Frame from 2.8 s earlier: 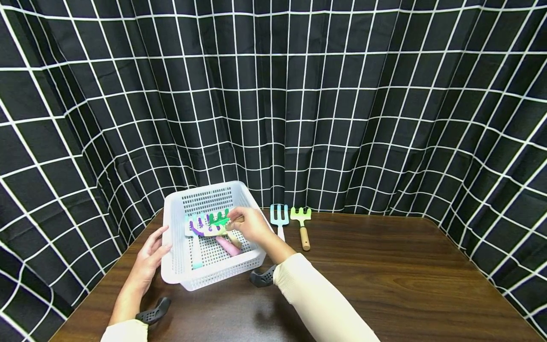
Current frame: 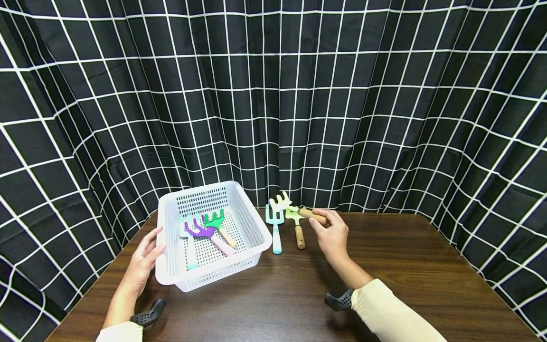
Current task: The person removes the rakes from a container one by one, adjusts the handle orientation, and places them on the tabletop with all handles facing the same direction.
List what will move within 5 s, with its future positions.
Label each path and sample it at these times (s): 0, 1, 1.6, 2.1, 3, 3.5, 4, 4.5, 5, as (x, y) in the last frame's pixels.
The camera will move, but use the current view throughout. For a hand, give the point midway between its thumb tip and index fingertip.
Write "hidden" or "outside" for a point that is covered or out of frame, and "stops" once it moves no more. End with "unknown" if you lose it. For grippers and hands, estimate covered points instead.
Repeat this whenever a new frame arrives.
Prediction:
light green rake with wooden handle: (297, 209) (325, 224) (332, 228) (327, 228) (324, 228) stops
right hand: (317, 216) (343, 228) (349, 232) (343, 238) (332, 237) (330, 235) (332, 233) (324, 225) (303, 222)

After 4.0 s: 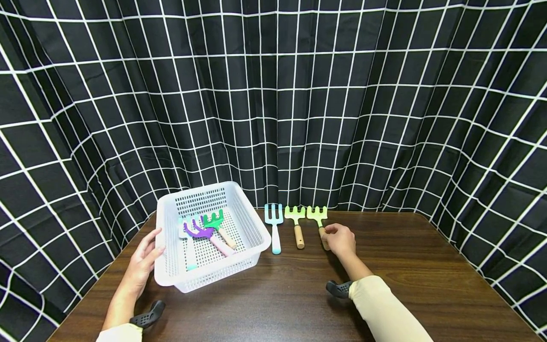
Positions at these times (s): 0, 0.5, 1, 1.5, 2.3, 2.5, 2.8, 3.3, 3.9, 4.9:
right hand: (331, 232) (323, 225) (302, 221) (282, 222) (257, 225) (252, 224) (243, 224) (234, 222) (225, 225) (222, 244)

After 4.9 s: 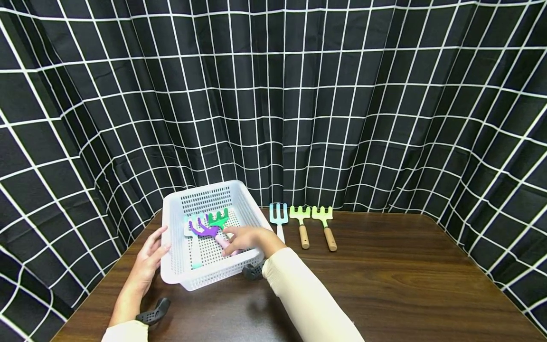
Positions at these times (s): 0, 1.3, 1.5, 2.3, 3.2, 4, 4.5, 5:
dark green rake with pale wooden handle: (224, 228) (232, 223) (232, 222) (235, 220) (244, 218) (274, 203) (302, 209) (325, 214)
right hand: (227, 243) (235, 227) (235, 223) (241, 218) (260, 210) (294, 211) (320, 221) (341, 226)

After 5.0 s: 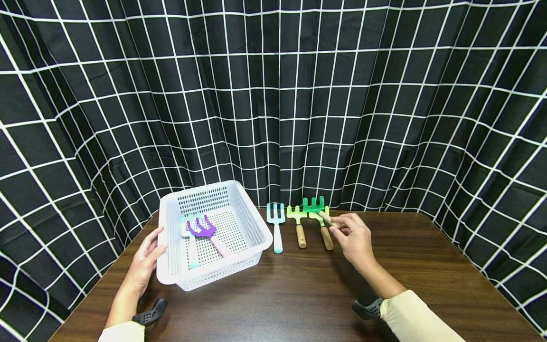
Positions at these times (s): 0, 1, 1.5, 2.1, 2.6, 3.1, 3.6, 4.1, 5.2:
dark green rake with pale wooden handle: (320, 213) (342, 224) stops
right hand: (337, 225) (356, 232) (358, 233) (360, 237) (359, 239) (358, 240) (357, 239) (347, 231) (307, 227)

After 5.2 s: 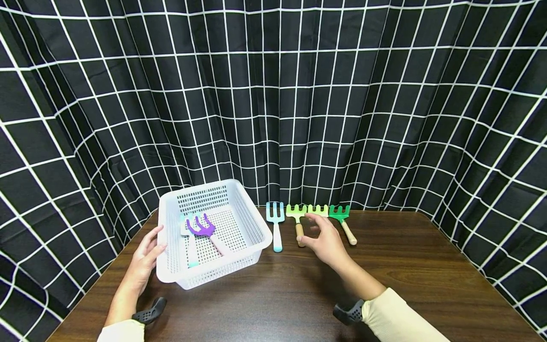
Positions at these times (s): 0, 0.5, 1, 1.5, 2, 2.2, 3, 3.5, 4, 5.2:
right hand: (307, 226) (289, 226) (274, 228) (259, 226) (244, 223) (239, 222) (228, 223) (223, 234) (223, 247) (225, 247)

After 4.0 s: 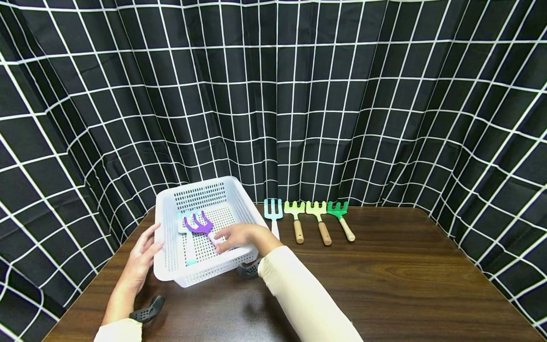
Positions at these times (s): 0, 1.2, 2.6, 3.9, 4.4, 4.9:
purple rake with pink handle: (208, 233) (211, 230) (217, 220) (255, 195) (276, 198) (300, 202)
right hand: (221, 245) (222, 245) (232, 206) (278, 200) (301, 206) (324, 211)

